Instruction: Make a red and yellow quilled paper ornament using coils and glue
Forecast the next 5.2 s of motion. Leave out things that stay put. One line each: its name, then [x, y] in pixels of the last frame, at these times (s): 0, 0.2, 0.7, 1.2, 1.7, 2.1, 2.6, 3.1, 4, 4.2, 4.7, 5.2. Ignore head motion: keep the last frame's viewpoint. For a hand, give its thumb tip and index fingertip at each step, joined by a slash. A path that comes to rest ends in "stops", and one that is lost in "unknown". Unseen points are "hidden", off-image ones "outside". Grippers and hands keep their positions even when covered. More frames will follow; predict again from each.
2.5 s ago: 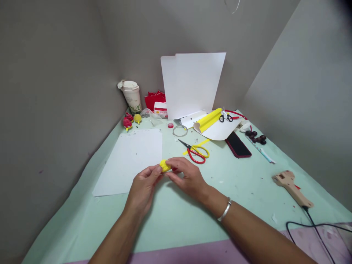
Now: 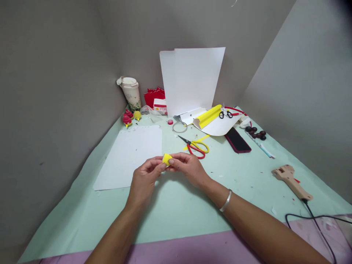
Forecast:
red quilled paper dome: hidden hidden hidden hidden hidden hidden [177, 161] [177, 153] [169, 161] stops
yellow quilled paper dome: [167, 159] [167, 159] [167, 160] [167, 160] [164, 160] [166, 163] [160, 160] [166, 165] stops
left hand: [166, 162]/[165, 165] [167, 162]/[165, 164] [167, 162]/[166, 164] [169, 163]/[167, 165] [167, 166]/[163, 160] [169, 167]/[162, 156] [166, 164]/[159, 158] [171, 168]/[166, 162] [174, 169]/[168, 163] [174, 169]/[169, 163] [174, 169]/[167, 161] [172, 169]/[165, 161]
right hand: [169, 161]/[166, 158] [169, 160]/[166, 158] [169, 160]/[167, 160] [170, 160]/[167, 161] [174, 154]/[168, 154] [170, 160]/[167, 158] [178, 156]/[179, 150] [176, 157]/[175, 151] [172, 165]/[167, 154] [172, 165]/[167, 154] [172, 165]/[167, 155] [171, 164]/[169, 157]

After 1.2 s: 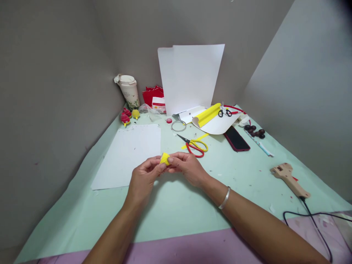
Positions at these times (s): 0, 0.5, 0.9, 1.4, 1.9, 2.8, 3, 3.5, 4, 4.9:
red quilled paper dome: hidden hidden hidden [176, 160] [175, 152] [168, 160] stops
yellow quilled paper dome: [165, 159] [162, 159] [165, 162] [159, 160] [165, 164] [166, 168] [166, 168] [166, 166] stops
left hand: [167, 163]/[165, 164] [165, 165]/[162, 160] [167, 167]/[160, 155] [164, 163]/[157, 157] [170, 167]/[164, 161] [172, 169]/[167, 162] [173, 169]/[167, 162] [172, 169]/[166, 161] [171, 169]/[164, 160] [170, 167]/[166, 159]
right hand: [168, 159]/[165, 161] [172, 154]/[167, 153] [168, 160]/[165, 157] [176, 155]/[177, 149] [175, 156]/[173, 150] [171, 165]/[165, 153] [171, 164]/[165, 153] [171, 164]/[166, 154] [170, 163]/[167, 156] [168, 164]/[168, 157]

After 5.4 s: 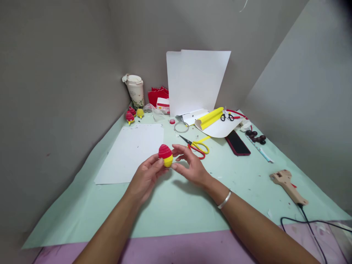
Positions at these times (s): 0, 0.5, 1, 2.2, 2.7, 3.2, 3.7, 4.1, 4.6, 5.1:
red quilled paper dome: [165, 152] [169, 155] [171, 156] [170, 156] [164, 152] [166, 153] [166, 154] [165, 154] [161, 150] [163, 152]
left hand: [165, 158]/[169, 153] [166, 161]/[173, 154] [168, 162]/[175, 158] [171, 163]/[170, 156] [167, 159]/[166, 151] [168, 160]/[168, 151] [169, 160]/[167, 152] [167, 159]/[165, 152] [162, 156]/[165, 152] [165, 158]/[166, 152]
right hand: [172, 166]/[172, 146] [179, 159]/[173, 144] [174, 161]/[169, 148] [173, 164]/[168, 148] [167, 169]/[169, 152] [168, 165]/[171, 155] [169, 166]/[170, 156] [169, 167]/[168, 156] [168, 165]/[169, 153] [169, 164]/[170, 154]

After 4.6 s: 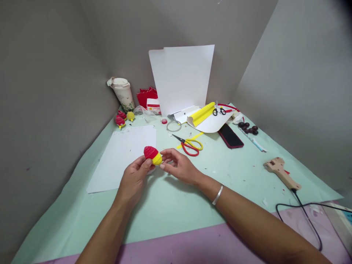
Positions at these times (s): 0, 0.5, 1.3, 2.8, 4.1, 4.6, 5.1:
red quilled paper dome: [151, 153] [153, 154] [149, 160] hidden hidden hidden hidden
left hand: [152, 158]/[156, 154] [155, 160]/[157, 153] [155, 164]/[147, 159] [158, 161]/[157, 164] [158, 161]/[156, 166] stops

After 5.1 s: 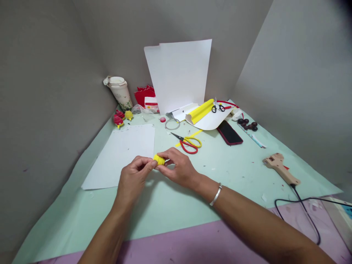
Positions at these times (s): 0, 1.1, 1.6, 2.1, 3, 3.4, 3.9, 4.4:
red quilled paper dome: hidden hidden hidden hidden [148, 162] [146, 156] [151, 156] [156, 157]
yellow quilled paper dome: [159, 160] [159, 160] [159, 158] [159, 158] [163, 152] [157, 160] [158, 161] [161, 162]
left hand: [157, 161]/[155, 165] [156, 161]/[155, 165] [153, 160]/[154, 166] [153, 161]/[155, 165] [151, 164]/[145, 159] [149, 159]/[148, 153] [154, 161]/[150, 151] [157, 163]/[153, 152]
right hand: [158, 167]/[156, 158] [156, 168]/[155, 157] [156, 167]/[157, 156] [156, 166]/[157, 155] [164, 154]/[163, 148] [158, 163]/[156, 156] [157, 164]/[156, 158] [155, 171]/[156, 158]

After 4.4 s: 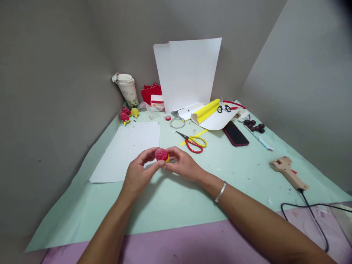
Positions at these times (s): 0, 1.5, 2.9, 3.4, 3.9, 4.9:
left hand: [164, 160]/[159, 149] [163, 157]/[162, 150] [166, 161]/[164, 153] [162, 162]/[162, 152] [169, 163]/[166, 153] [169, 164]/[167, 154]
right hand: [161, 168]/[162, 155] [164, 164]/[163, 154] [167, 168]/[166, 152] [167, 165]/[166, 153] stops

